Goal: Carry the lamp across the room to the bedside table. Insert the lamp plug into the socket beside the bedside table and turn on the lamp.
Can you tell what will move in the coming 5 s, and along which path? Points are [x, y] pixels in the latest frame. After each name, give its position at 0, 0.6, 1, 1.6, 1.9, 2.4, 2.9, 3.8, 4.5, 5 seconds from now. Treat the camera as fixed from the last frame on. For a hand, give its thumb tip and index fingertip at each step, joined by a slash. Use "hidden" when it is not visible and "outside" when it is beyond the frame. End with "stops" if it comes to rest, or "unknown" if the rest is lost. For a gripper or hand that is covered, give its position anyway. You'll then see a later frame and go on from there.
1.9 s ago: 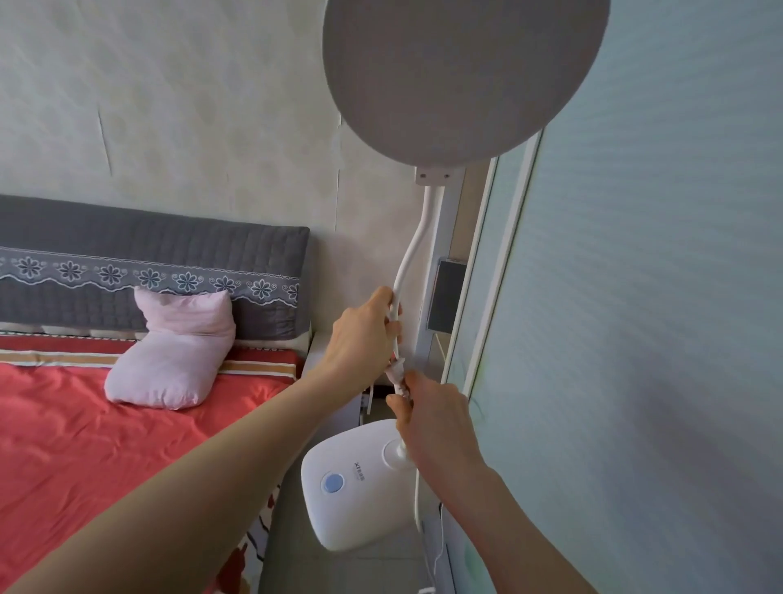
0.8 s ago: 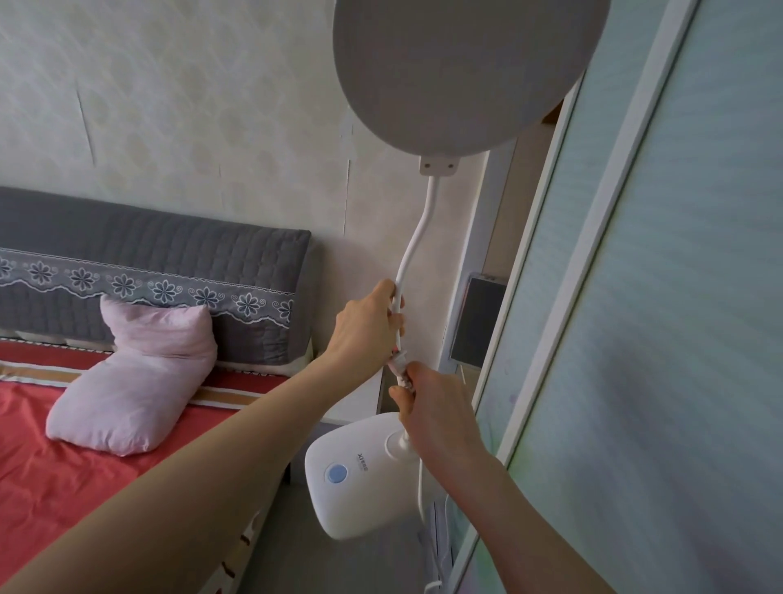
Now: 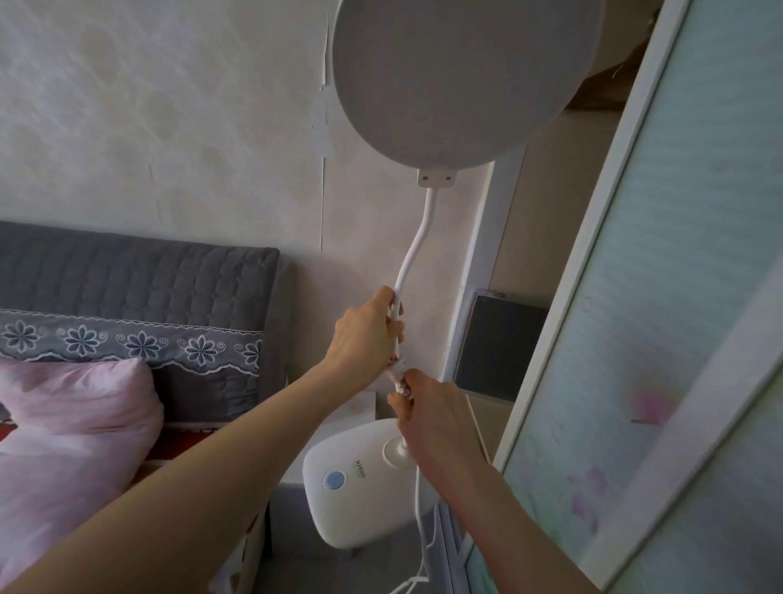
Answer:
white gooseneck desk lamp: [400, 282] [398, 261] [399, 259] [383, 275] [368, 292] [351, 335] [344, 359] [339, 361] [340, 370] [338, 378]
white lamp plug with cord: [398, 372] [403, 319] [409, 306] [388, 312] [376, 325] [359, 367] [351, 394] [343, 398] [363, 393] [405, 393]
left hand: [401, 315]/[401, 311] [402, 278]/[403, 275] [404, 272]/[407, 270] [385, 282]/[386, 280] [372, 301]/[373, 299] [354, 346]/[356, 345] [345, 374]/[348, 373] [342, 379]/[342, 376] [348, 396]/[350, 383] [403, 411]/[408, 411]
right hand: [391, 386]/[398, 380] [399, 328]/[403, 328] [406, 313]/[409, 313] [385, 317]/[389, 320] [375, 330]/[378, 334] [357, 373]/[359, 375] [352, 400]/[352, 401] [345, 402]/[346, 405] [363, 398]/[362, 399] [401, 396]/[402, 405]

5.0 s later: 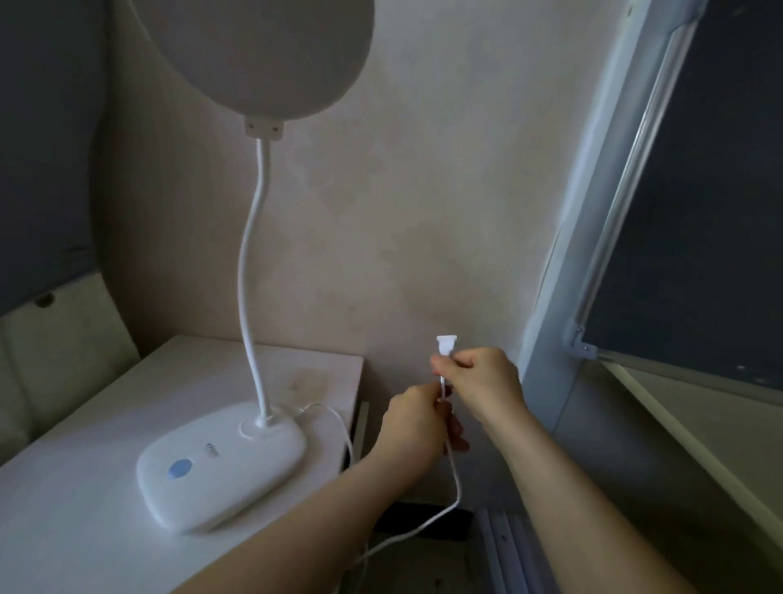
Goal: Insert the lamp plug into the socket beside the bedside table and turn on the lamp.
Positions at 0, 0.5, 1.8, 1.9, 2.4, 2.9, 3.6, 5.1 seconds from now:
white lamp plug with cord: [447, 345] [472, 391] [436, 424] [436, 424] [436, 425] [435, 424] [433, 415] hidden
left hand: [439, 400]/[456, 402] [478, 450]/[480, 417] [420, 449]/[424, 446] [419, 447]/[424, 442] [420, 456]/[422, 447] [417, 453]/[419, 444] [409, 445]/[412, 442] [342, 418]/[332, 354]
right hand: [435, 354]/[439, 382] [473, 385]/[477, 398] [433, 426]/[436, 431] [433, 428]/[439, 432] [431, 430]/[438, 433] [431, 428]/[435, 435] [429, 419]/[439, 418] [365, 427]/[369, 370]

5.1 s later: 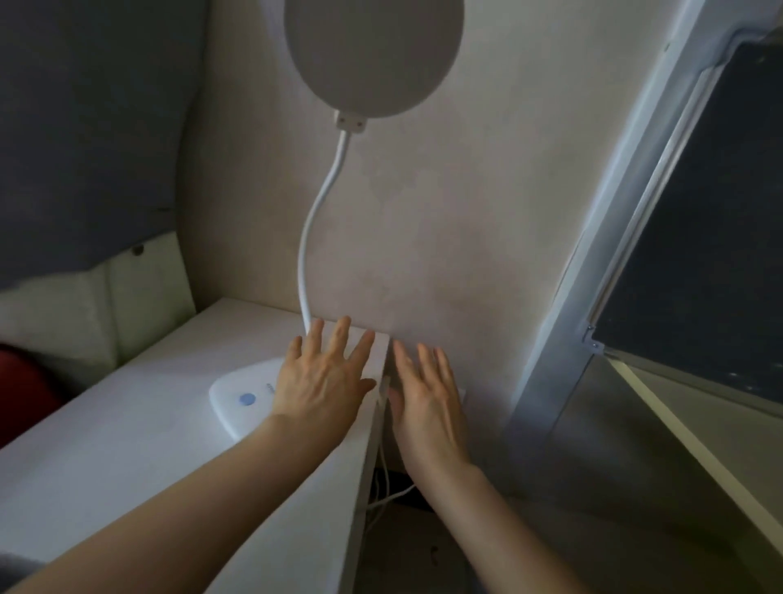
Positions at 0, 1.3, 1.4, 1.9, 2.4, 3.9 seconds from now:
white gooseneck desk lamp: [303, 245] [292, 242] [287, 242] [275, 242] stops
left hand: [375, 373]/[370, 320] [217, 411]/[242, 375] [221, 412]/[241, 378] [259, 453]/[266, 390] [275, 392]/[301, 357] [266, 403]/[288, 390]
right hand: [393, 383]/[401, 336] [243, 438]/[276, 381] [253, 440]/[281, 385] [279, 450]/[283, 394] [278, 451]/[263, 406] [287, 445]/[271, 411]

